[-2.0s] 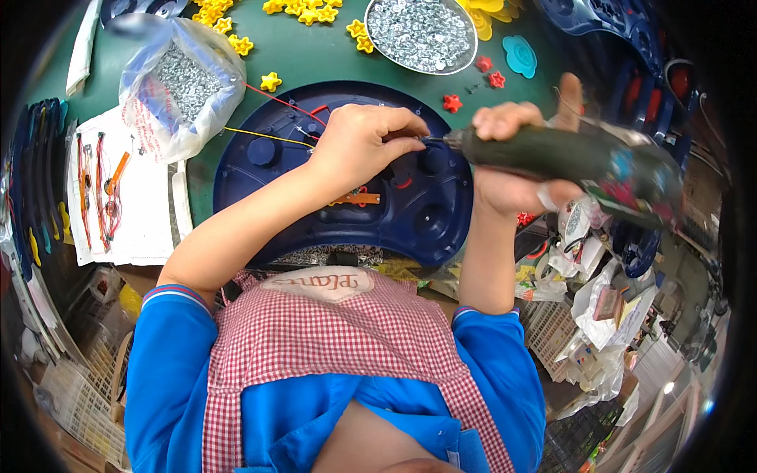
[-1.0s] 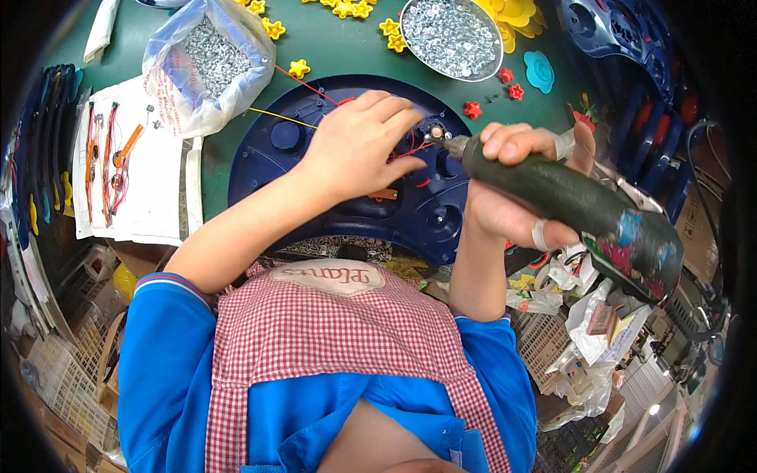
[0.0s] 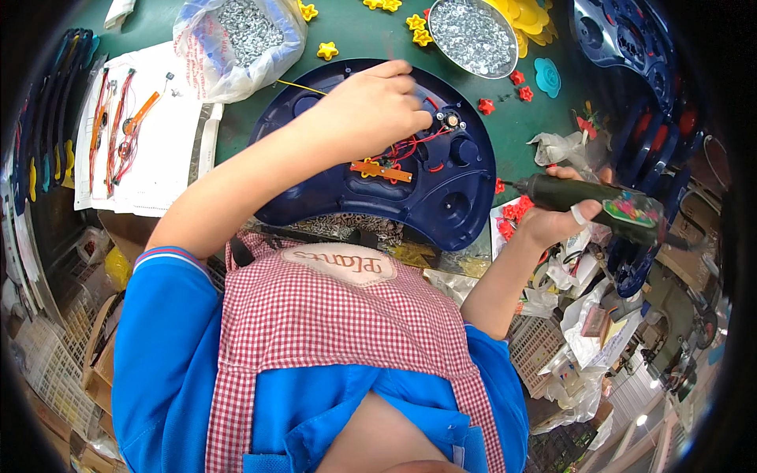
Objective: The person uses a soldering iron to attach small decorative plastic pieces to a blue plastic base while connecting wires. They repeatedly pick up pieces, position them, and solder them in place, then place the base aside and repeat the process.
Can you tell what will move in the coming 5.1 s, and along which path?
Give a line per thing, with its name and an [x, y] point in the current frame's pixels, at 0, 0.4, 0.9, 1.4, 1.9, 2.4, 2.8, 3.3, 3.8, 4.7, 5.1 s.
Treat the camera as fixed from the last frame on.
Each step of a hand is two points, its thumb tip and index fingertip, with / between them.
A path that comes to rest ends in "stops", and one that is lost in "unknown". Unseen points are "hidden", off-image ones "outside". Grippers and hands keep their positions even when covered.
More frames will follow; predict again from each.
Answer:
red wire harness with orange circuit board: [384, 163] [383, 156] [394, 159] [393, 160] [386, 156] [387, 157] [387, 157] [400, 157] [391, 157] [394, 159] [414, 153]
left hand: [392, 126]/[414, 116] [370, 159]/[389, 121] [423, 122]/[421, 134] [439, 132]/[433, 138] [380, 118]/[378, 107] [356, 125]/[357, 81] [358, 125]/[359, 87] [396, 148]/[399, 124] [379, 117]/[374, 109] [379, 119]/[392, 103] [406, 157]/[405, 144]
right hand: [600, 206]/[601, 169] [396, 143]/[396, 127] [443, 123]/[457, 120] [459, 114]/[459, 89] [391, 114]/[389, 105] [381, 114]/[380, 106] [376, 113]/[379, 106] [412, 97]/[405, 84] [417, 110]/[412, 100] [431, 140]/[429, 125] [450, 137]/[443, 126]

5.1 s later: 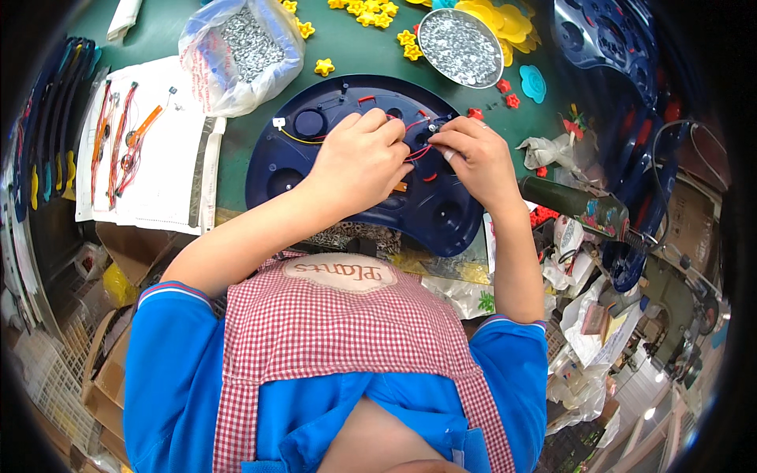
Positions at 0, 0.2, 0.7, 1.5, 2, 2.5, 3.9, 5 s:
navy plastic base: [367, 158] [367, 158] [367, 158] [373, 158] [347, 135] hidden hidden hidden
red wire harness with orange circuit board: [409, 163] [412, 162] [383, 167] [383, 165] [359, 149] hidden hidden hidden
yellow plastic flower: hidden hidden hidden hidden hidden [508, 35] [426, 200] [458, 221]
turquoise plastic flower: hidden hidden hidden hidden hidden hidden outside [285, 164]
left hand: [402, 167]/[400, 155] [404, 166]/[401, 153] [358, 142]/[362, 120] [311, 218]/[313, 188] [267, 213]/[270, 202] unknown
right hand: [442, 147]/[436, 137] [434, 129]/[430, 116] [433, 144]/[431, 134] [489, 124]/[492, 111] [519, 57]/[524, 52] [518, 51]/[521, 44] [420, 231]/[416, 225] [523, 68]/[555, 81]

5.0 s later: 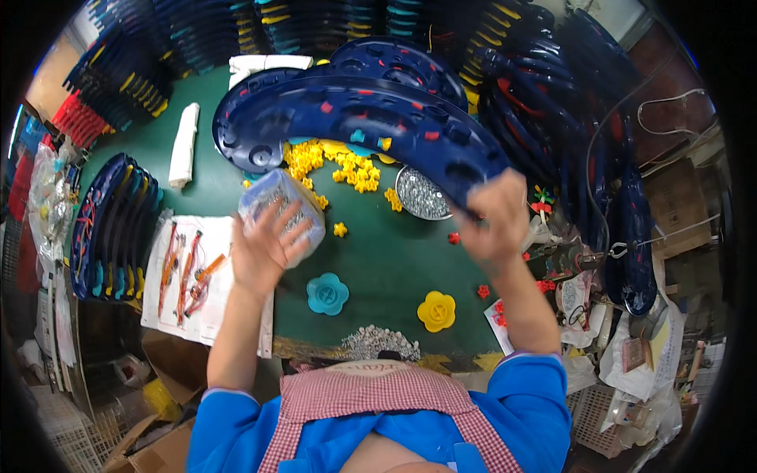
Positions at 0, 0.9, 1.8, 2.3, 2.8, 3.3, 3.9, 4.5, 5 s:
navy plastic base: [373, 118] [385, 285] [395, 279] stops
small red star button: hidden [474, 204] [474, 204] [474, 204] [474, 204] [480, 192] [401, 293] stops
left hand: [233, 209]/[282, 197] [307, 277]/[300, 239] [321, 275]/[311, 254] [322, 270]/[312, 256] [318, 191]/[319, 191] [384, 299]/[386, 287] [386, 312]/[389, 294] [382, 346]/[387, 339] [373, 329]/[379, 324]
right hand: [453, 200]/[470, 200] [453, 316]/[470, 285] [468, 318]/[487, 294] [466, 318]/[485, 293] [481, 219]/[478, 209] [476, 198]/[478, 186] [408, 300]/[409, 293] [412, 311]/[419, 306] [393, 352]/[396, 348]

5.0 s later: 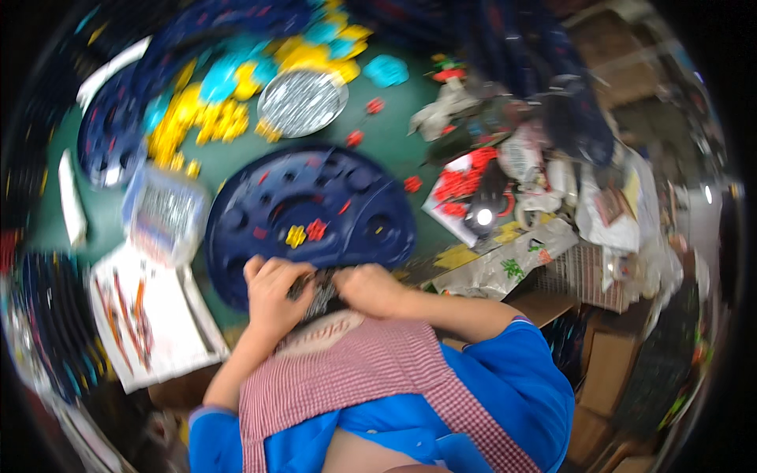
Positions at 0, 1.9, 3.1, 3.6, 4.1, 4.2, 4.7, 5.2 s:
dark green electric screwdriver: [491, 132] [491, 132] [491, 132] [482, 122] [525, 165] [510, 177] [404, 246] [402, 252]
red wire harness with orange circuit board: [140, 310] [140, 310] [140, 310] [139, 300] [52, 346] [100, 300] [272, 247] [318, 267]
left hand: [305, 281]/[308, 274] [296, 235]/[294, 231] [300, 236]/[296, 229] [129, 301]/[125, 297] unknown
right hand: [345, 291]/[346, 285] [332, 224]/[335, 221] [334, 224]/[332, 210] [471, 134]/[471, 113] [541, 179]/[503, 133] [525, 202]/[476, 138] [394, 279]/[370, 202] [417, 287]/[371, 199]

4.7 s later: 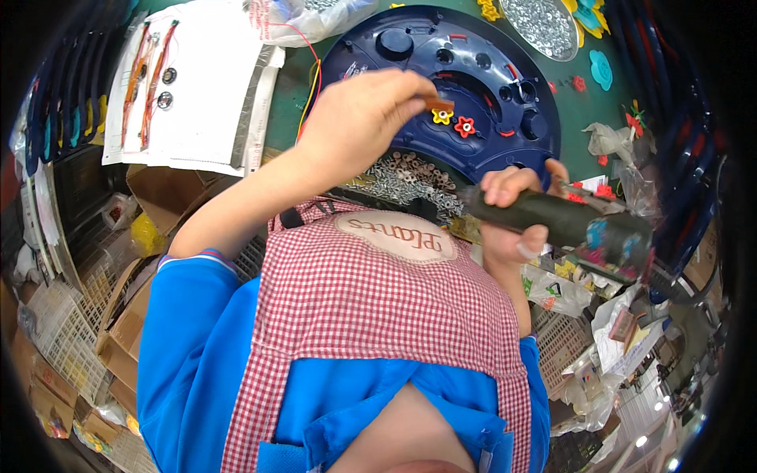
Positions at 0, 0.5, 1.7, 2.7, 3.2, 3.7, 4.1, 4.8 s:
dark green electric screwdriver: [556, 222] [561, 230] [598, 213] [587, 204] [585, 181] [602, 195] [592, 189] [581, 172]
red wire harness with orange circuit board: [433, 103] [439, 158] [476, 132] [471, 132] [467, 125] [466, 126] [456, 126] [454, 121]
left hand: [417, 101]/[426, 89] [424, 174]/[434, 167] [460, 155]/[465, 139] [467, 136]/[471, 125] [445, 138]/[458, 120] [450, 151]/[454, 138] [432, 122]/[433, 109] [428, 117]/[433, 103]
right hand: [544, 248]/[551, 155] [562, 277]/[570, 160] [612, 252]/[616, 141] [552, 199]/[582, 118] [573, 201]/[580, 105] [615, 258]/[624, 121] [585, 228]/[594, 103] [541, 180]/[560, 84]

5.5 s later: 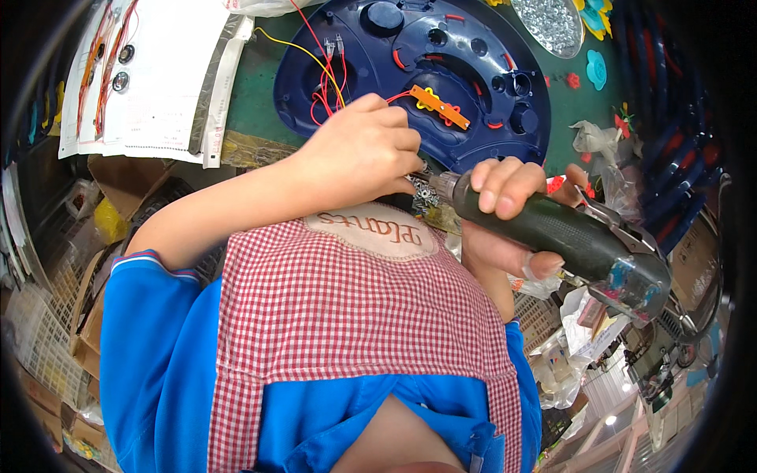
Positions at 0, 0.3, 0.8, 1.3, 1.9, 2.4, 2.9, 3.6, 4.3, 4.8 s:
dark green electric screwdriver: [558, 236] [571, 244] [592, 178] [566, 122] [575, 86] [608, 156] [590, 153] [595, 151] [577, 151] [582, 167]
left hand: [401, 179]/[397, 164] [404, 186]/[406, 168] [400, 151]/[416, 98] [397, 155]/[410, 104] [406, 137]/[411, 83] outside/[582, 360] outside outside [377, 118]/[386, 100] [377, 118]/[389, 93]
right hand: [552, 296]/[573, 158] [570, 316]/[602, 181] [580, 209]/[597, 80] [511, 133]/[507, 17] [534, 115]/outside [619, 215]/[616, 73] [608, 224]/[617, 79] [604, 210]/[606, 61] [602, 264]/[604, 41] [592, 291]/[599, 41]

